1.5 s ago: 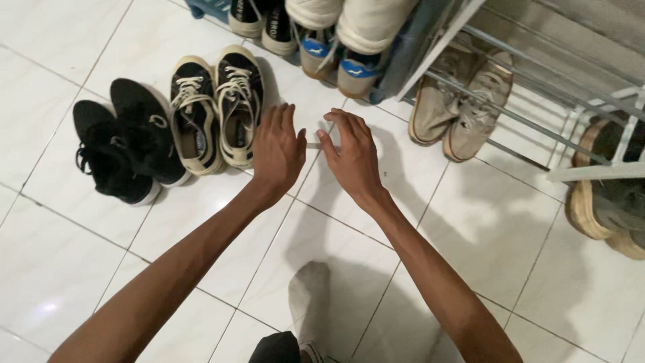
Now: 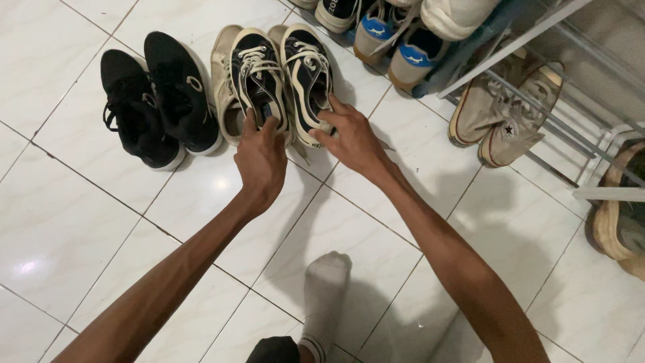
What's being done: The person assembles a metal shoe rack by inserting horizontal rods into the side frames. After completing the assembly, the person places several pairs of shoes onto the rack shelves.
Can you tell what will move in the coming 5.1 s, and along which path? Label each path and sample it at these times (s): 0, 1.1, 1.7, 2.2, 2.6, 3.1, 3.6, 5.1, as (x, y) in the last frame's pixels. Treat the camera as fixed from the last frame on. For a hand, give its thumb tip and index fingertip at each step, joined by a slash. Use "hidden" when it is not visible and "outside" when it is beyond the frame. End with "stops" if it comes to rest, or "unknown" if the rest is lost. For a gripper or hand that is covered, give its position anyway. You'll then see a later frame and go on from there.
black sneaker with white stripe: (259, 83) (368, 137) (474, 169) (579, 205) (638, 219) outside (637, 146) (602, 137)
black sneaker with white stripe: (308, 83) (418, 142) (524, 196) (613, 248) outside outside outside (633, 161)
left hand: (281, 136)/(277, 125) (379, 183)/(370, 170) (484, 214)/(478, 192) (585, 255)/(590, 239) (627, 276)/(636, 259) (624, 249)/(644, 242) (617, 206)/(627, 199) (605, 167)/(638, 142)
right hand: (312, 133)/(319, 117) (439, 177)/(436, 150) (553, 231)/(544, 206) outside/(643, 267) outside outside outside outside

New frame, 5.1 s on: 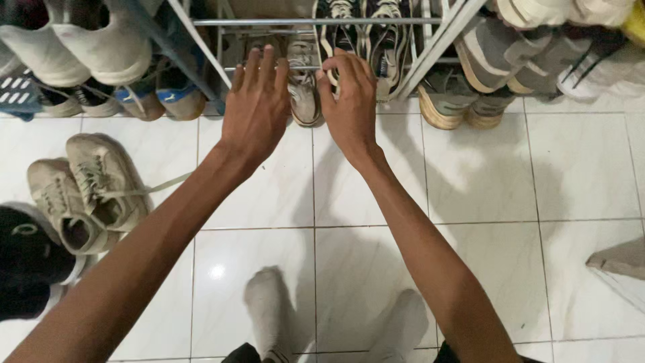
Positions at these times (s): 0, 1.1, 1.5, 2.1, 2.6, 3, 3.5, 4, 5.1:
beige sneaker with pale green laces: (66, 205) (66, 205) (66, 205) (66, 205) (61, 205) (54, 207) (96, 200) (146, 193) (133, 92)
beige sneaker with pale green laces: (107, 183) (107, 183) (107, 183) (107, 183) (102, 182) (91, 187) (142, 190) (183, 180) (223, 98)
left hand: (283, 99)/(277, 62) (174, 153)/(131, 108) (98, 199)/(58, 169) (91, 245)/(65, 234) (88, 251)/(90, 239) (84, 246)/(80, 238) (112, 247)/(109, 234) (147, 262)/(149, 236) (157, 197)/(160, 182)
right hand: (322, 75)/(325, 68) (187, 129)/(194, 115) (96, 185)/(101, 172) (80, 240)/(88, 215) (101, 244)/(100, 228) (92, 242)/(90, 231) (131, 244)/(139, 232) (168, 253)/(178, 245) (211, 199)/(224, 188)

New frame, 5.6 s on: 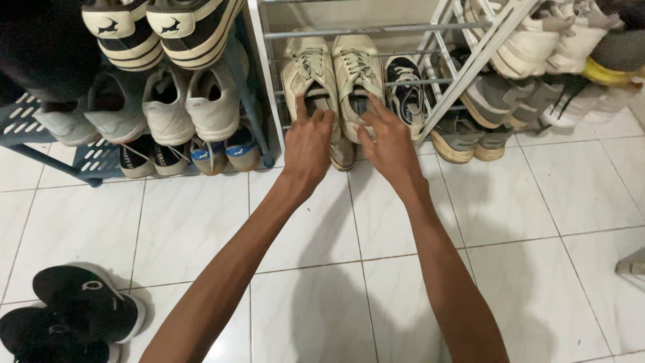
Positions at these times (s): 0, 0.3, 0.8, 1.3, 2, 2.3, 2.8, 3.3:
beige sneaker with pale green laces: (309, 86) (300, 73) (300, 70) (300, 81) (300, 81) (300, 81) hidden hidden
beige sneaker with pale green laces: (360, 86) (348, 70) (347, 65) (344, 71) (344, 71) hidden hidden hidden
left hand: (319, 132)/(325, 122) (319, 113)/(319, 102) (313, 112)/(318, 95) (317, 125)/(316, 96) (153, 248)/(130, 229) (96, 297)/(71, 284) (83, 309)/(61, 302) (94, 321)/(67, 319)
right hand: (362, 129)/(363, 118) (350, 113)/(352, 99) (345, 108)/(349, 94) (328, 119)/(333, 100) (163, 236)/(162, 223) (114, 287)/(110, 269) (83, 306)/(77, 289) (97, 318)/(88, 290)

